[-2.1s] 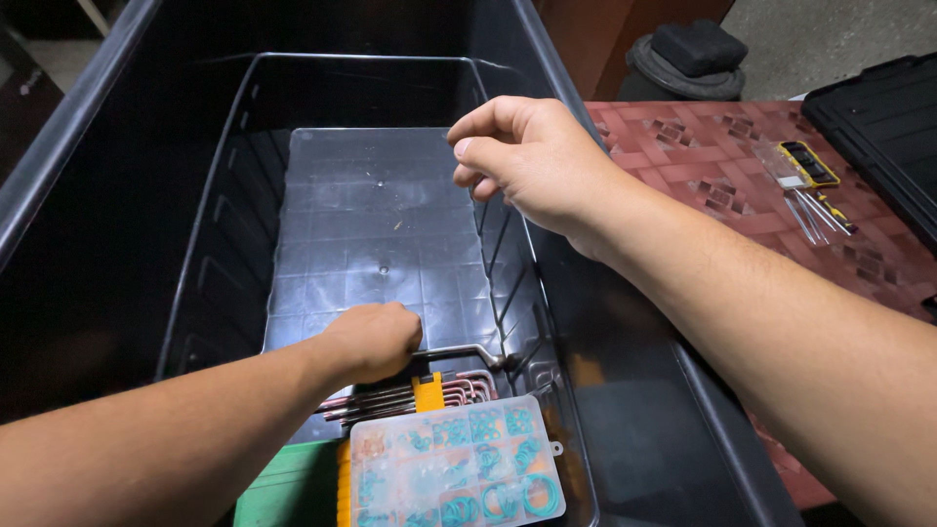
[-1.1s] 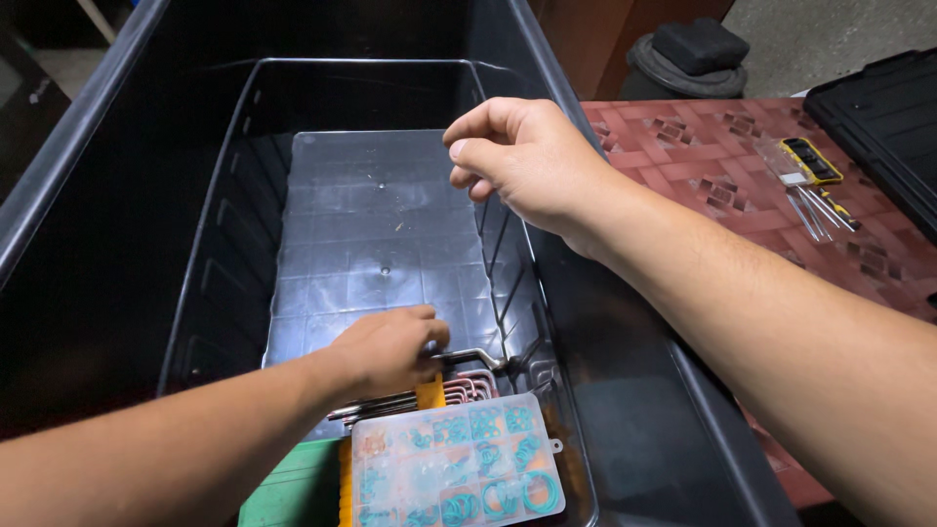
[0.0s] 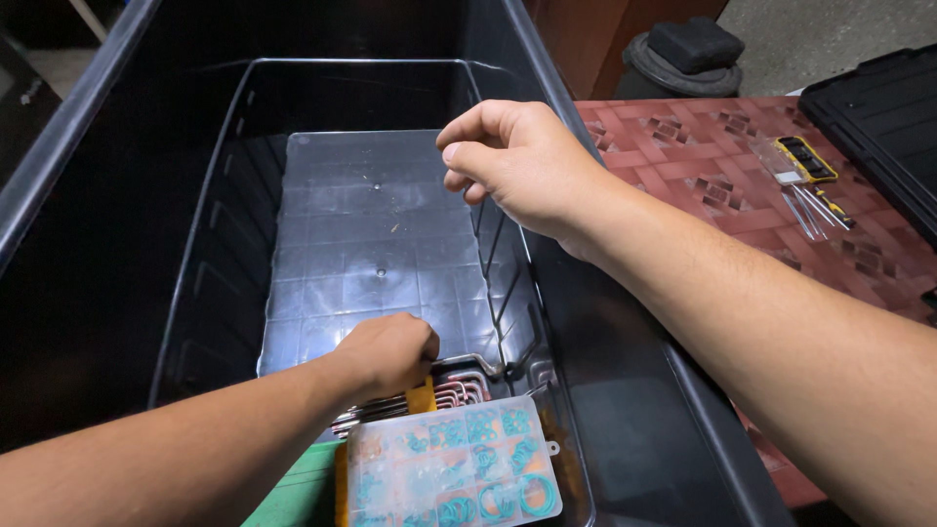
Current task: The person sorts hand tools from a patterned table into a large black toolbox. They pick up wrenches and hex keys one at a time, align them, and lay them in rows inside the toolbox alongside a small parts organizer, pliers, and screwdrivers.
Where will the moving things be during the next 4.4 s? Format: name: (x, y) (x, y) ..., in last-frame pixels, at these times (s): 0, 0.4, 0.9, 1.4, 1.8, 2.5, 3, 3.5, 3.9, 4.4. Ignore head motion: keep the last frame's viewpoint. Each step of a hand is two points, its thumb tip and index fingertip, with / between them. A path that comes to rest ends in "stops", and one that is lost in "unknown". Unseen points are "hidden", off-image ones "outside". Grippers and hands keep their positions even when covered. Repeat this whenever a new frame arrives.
large silver offset ring wrench: hidden hidden hidden (672, 258) (672, 258) (667, 258) (663, 246) (776, 67) (478, 2) (333, 95)
left hand: (419, 370)/(428, 364) (421, 369)/(427, 371) (421, 368)/(426, 368) (496, 247)/(483, 247) (608, 129)/(586, 125) (616, 148)/(608, 143) (615, 145)/(603, 141) (623, 51)/(618, 89) outside/(460, 11) (353, 114)/(364, 133)
right hand: (448, 149)/(440, 148) (449, 149)/(438, 148) (446, 159)/(439, 156) (605, 103)/(579, 105) (688, 235)/(685, 240) (664, 284)/(670, 293) (667, 260)/(668, 278) (748, 97)/(756, 123) (492, 61)/(503, 93) (404, 71)/(421, 47)

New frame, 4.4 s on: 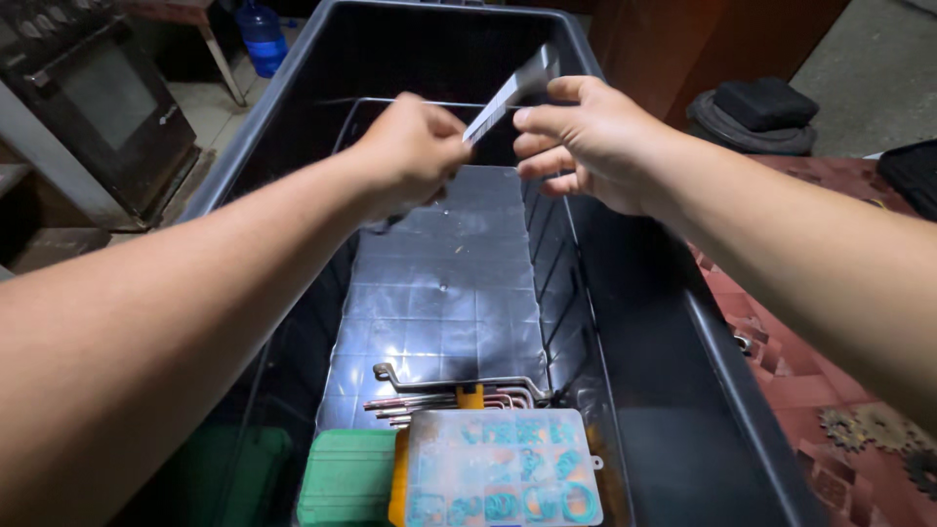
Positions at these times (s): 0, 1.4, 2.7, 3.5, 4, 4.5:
large silver offset ring wrench: (471, 135) (469, 355) (468, 372) (461, 384) stops
left hand: (471, 149)/(476, 164) (459, 356)/(466, 353) (454, 368)/(462, 370) (644, 189)/(640, 178) (781, 206)/(771, 197) (784, 227)/(768, 226)
right hand: (518, 120)/(531, 101) (515, 206)/(515, 212) (516, 211)/(517, 213) (734, 179)/(733, 182) (703, 338)/(716, 349) (728, 307)/(728, 322)

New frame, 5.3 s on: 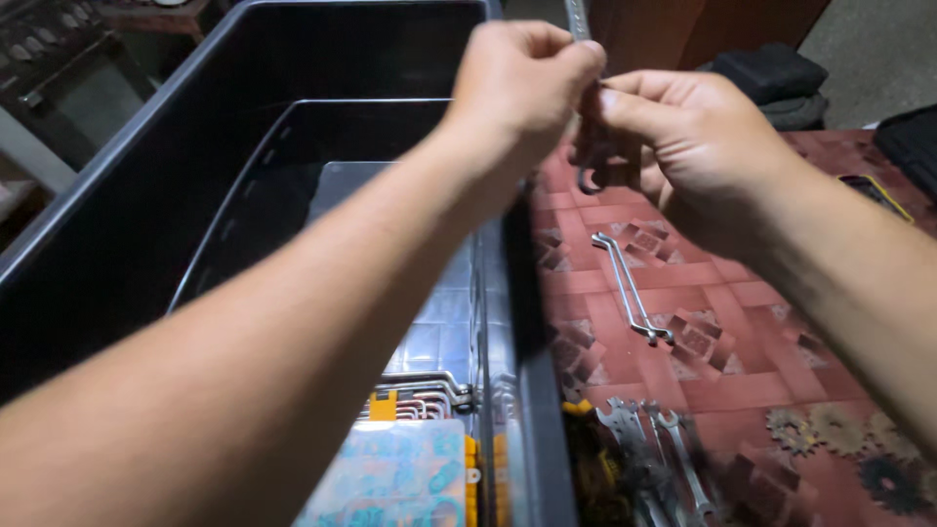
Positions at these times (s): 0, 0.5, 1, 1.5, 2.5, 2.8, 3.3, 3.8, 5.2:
medium silver offset ring wrench: (583, 66) (322, 88) (361, 238) (398, 333) (407, 358) (408, 363) (410, 365) (401, 374) (401, 374)
left hand: (600, 55)/(602, 84) (316, 118)/(319, 125) (329, 251)/(339, 246) (363, 334)/(372, 333) (356, 359)/(366, 362) (359, 362)/(367, 364) (363, 362)/(369, 367) (444, 237)/(443, 234) (633, 197)/(621, 191)
right hand: (601, 86)/(585, 111) (423, 12)/(445, 66) (424, 216)/(436, 202) (399, 156)/(409, 149) (396, 145)/(402, 137) (397, 145)/(402, 138) (400, 143)/(404, 134) (526, 107)/(530, 100) (638, 309)/(650, 316)

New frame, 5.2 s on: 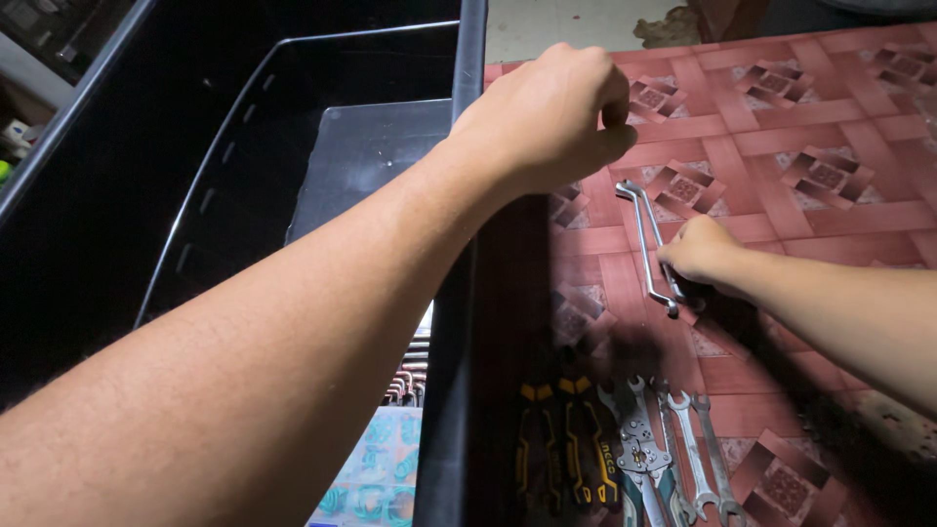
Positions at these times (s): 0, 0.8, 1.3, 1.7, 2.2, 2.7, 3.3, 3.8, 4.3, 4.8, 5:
small silver offset ring wrench: (657, 242) outside outside (241, 71) (251, 107) (374, 251) (397, 299) (394, 311) (396, 314) (389, 322) (389, 322)
left hand: (622, 133)/(608, 125) outside/(662, 32) (284, 24)/(314, 49) (133, 141)/(139, 118) (164, 165)/(177, 147) (312, 265)/(331, 266) (343, 309)/(359, 306) (335, 317)/(356, 317) (337, 319)/(353, 323) (349, 221)/(361, 211) (342, 145)/(355, 127)
right hand: (661, 256)/(674, 265) outside outside outside (256, 73)/(254, 58) (300, 85)/(301, 68) (302, 79)/(300, 66) (296, 83)/(296, 68) (280, 82)/(285, 71) (577, 143)/(585, 146) (613, 229)/(626, 224)

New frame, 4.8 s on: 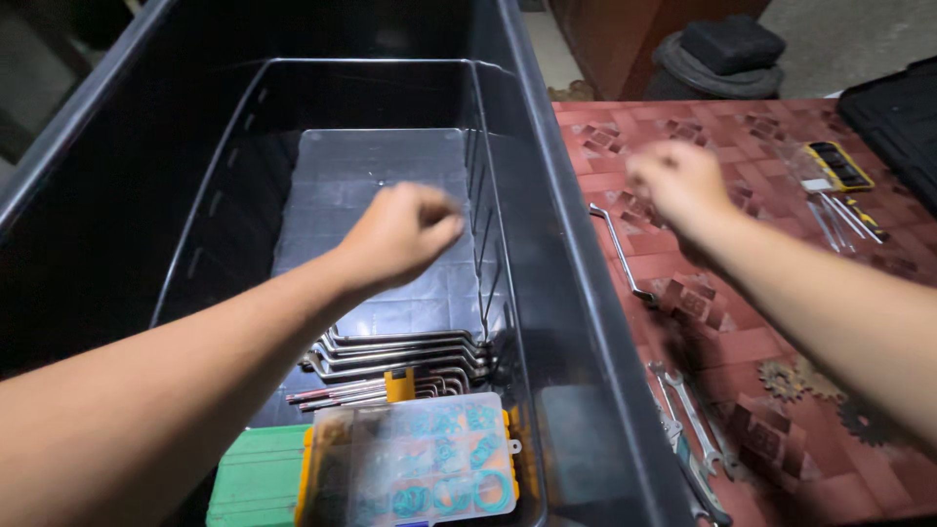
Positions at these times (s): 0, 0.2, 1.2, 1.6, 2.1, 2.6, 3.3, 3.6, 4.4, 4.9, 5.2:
smallest silver offset ring wrench: (621, 256) (621, 256) (634, 247) (708, 157) (757, 84) (724, 69) (508, 104) (429, 99) (405, 132) stops
left hand: (457, 223)/(459, 217) (514, 148)/(519, 135) (688, 193)/(665, 193) (733, 156)/(683, 178) (765, 111)/(739, 149) (683, 82)/(651, 121) (444, 152)/(432, 136) (354, 126)/(340, 99) (357, 163)/(349, 135) (354, 162)/(341, 139) (347, 164)/(339, 139)
right hand: (630, 166)/(632, 169) (634, 242)/(638, 239) (638, 260)/(649, 270) (710, 202)/(705, 210) (773, 139)/(740, 156) (815, 36)/(807, 57) (649, 68)/(638, 59) (561, 103)/(563, 66) (517, 128)/(510, 84) (513, 127)/(507, 74) (508, 132)/(502, 88)

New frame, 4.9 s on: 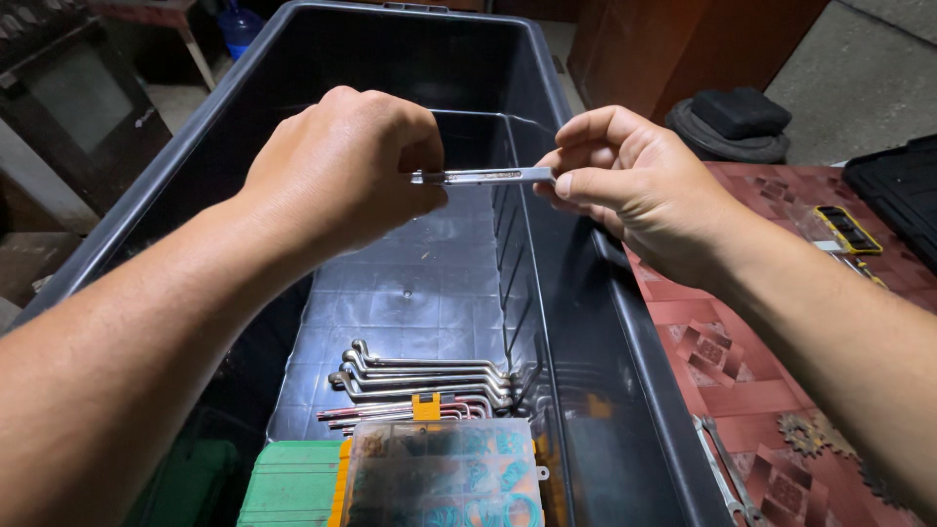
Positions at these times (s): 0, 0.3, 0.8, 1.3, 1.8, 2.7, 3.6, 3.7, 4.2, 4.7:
smallest silver offset ring wrench: (477, 176) (475, 175) (462, 181) (433, 292) (436, 339) (440, 348) stops
left hand: (435, 198)/(426, 179) (431, 199)/(425, 179) (427, 202)/(420, 193) (423, 297)/(429, 289) (431, 336)/(443, 330) (437, 342)/(444, 342) (433, 346)/(442, 346) (434, 347)/(444, 345) (471, 311)/(469, 306) (799, 203)/(786, 191)
right hand: (565, 181)/(562, 140) (559, 184)/(554, 150) (547, 165)/(540, 159) (565, 137)/(562, 142) (566, 138)/(562, 144) (567, 142)/(561, 148) (568, 141)/(562, 145) (568, 140)/(562, 145) (563, 130)/(558, 136) (785, 343)/(781, 355)

